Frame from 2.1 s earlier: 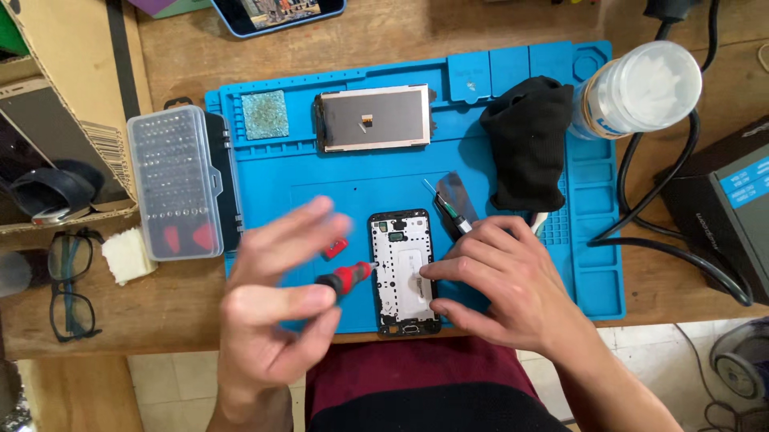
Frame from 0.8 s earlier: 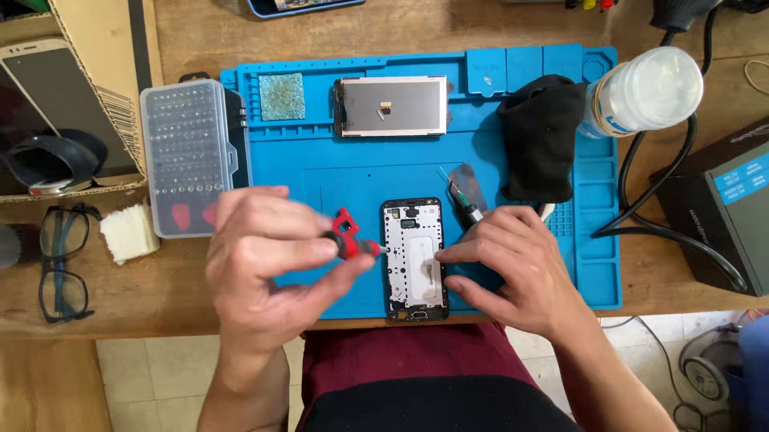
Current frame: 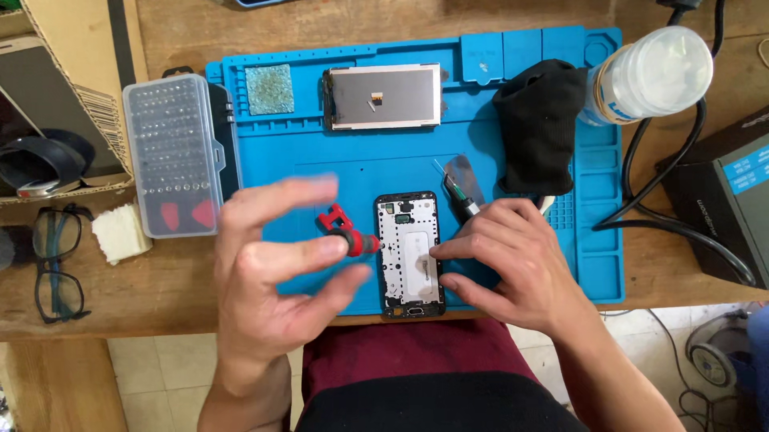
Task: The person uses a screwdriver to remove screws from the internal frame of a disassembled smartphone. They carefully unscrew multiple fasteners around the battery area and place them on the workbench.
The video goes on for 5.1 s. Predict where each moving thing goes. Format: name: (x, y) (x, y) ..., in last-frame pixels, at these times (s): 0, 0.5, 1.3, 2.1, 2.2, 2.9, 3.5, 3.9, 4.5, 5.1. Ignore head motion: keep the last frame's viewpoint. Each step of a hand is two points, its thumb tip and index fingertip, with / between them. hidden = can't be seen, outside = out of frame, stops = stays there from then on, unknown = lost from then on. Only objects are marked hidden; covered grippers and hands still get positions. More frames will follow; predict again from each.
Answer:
red and black precision screwdriver: (357, 244) (375, 267) (366, 253) (365, 242) (377, 248) (334, 237) (463, 302) (441, 173) (414, 165) (367, 174)
left hand: (363, 269)/(326, 248) (384, 281)/(363, 275) (391, 288)/(346, 259) (370, 284)/(343, 245) (365, 262)/(361, 255) (350, 254)/(287, 238) (454, 326)/(460, 314) (398, 285)/(386, 258) (395, 275)/(382, 242) (389, 268)/(376, 235)
right hand: (440, 276)/(435, 253) (442, 277)/(437, 254) (439, 279)/(435, 253) (439, 280)/(435, 253) (438, 280)/(434, 254) (436, 284)/(434, 254) (458, 299)/(454, 266) (400, 177)/(426, 174) (381, 164)/(416, 145) (357, 195)/(350, 185)

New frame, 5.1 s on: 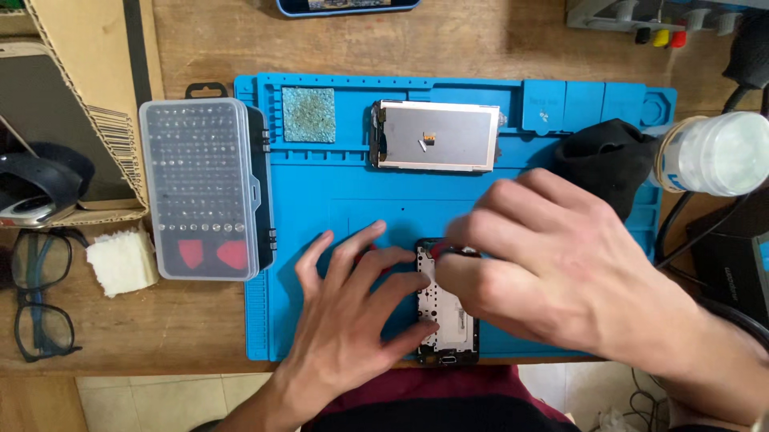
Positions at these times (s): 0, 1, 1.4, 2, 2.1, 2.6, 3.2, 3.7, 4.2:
red and black precision screwdriver: (457, 252) (440, 287) (436, 271) (453, 269) (424, 256) (469, 270) (465, 271) (463, 272) (439, 268)
left hand: (436, 321)/(423, 286) (467, 302)/(429, 307) (464, 287)/(421, 298) (472, 287)/(448, 294) (457, 268)/(423, 280) (471, 275)/(470, 291) (481, 317)/(459, 294) (469, 285)/(468, 288) (467, 302)/(430, 278)
right hand: (441, 272)/(439, 265) (506, 308)/(511, 261) (506, 307)/(495, 289) (523, 309)/(507, 294) (520, 310)/(509, 294) (512, 313)/(504, 296) (508, 317)/(503, 296) stops

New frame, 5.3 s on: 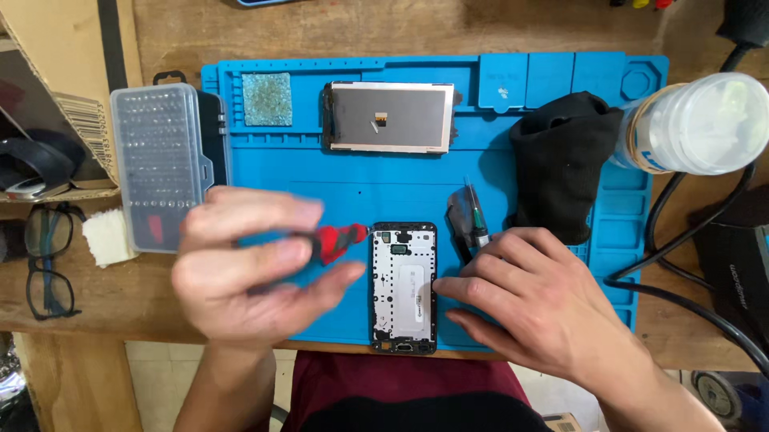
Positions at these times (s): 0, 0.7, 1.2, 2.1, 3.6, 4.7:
red and black precision screwdriver: (330, 242) (326, 251) (344, 238) (332, 244) (345, 233) (326, 229)
left hand: (354, 270)/(303, 249) (346, 273)/(293, 266) (337, 277)/(311, 251) (338, 257)/(290, 258) (338, 248)/(303, 240) (317, 241)/(292, 233)

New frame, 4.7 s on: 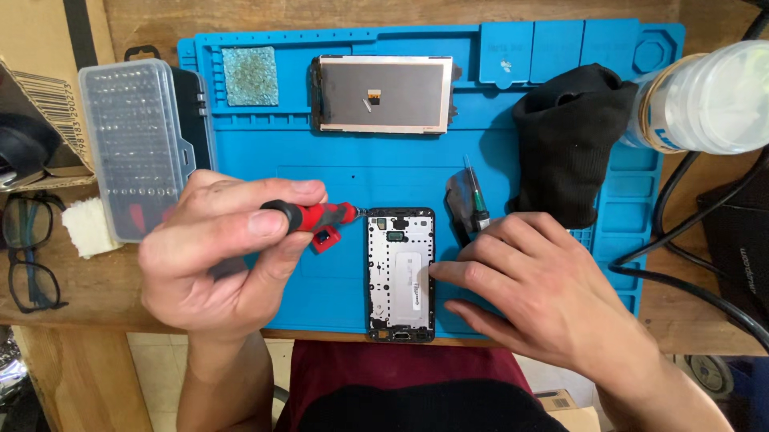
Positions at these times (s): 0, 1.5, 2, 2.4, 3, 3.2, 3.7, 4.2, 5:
red and black precision screwdriver: (315, 217) (318, 219) (349, 210) (387, 213) (429, 229) (434, 219) (397, 195) (376, 178) (454, 239)
left hand: (305, 230)/(276, 222) (305, 235)/(281, 226) (342, 228)/(309, 216) (378, 231)/(361, 221) (421, 238)/(422, 244) (430, 243)/(431, 232) (377, 206)/(379, 208) (355, 197)/(340, 170) (450, 267)/(459, 256)

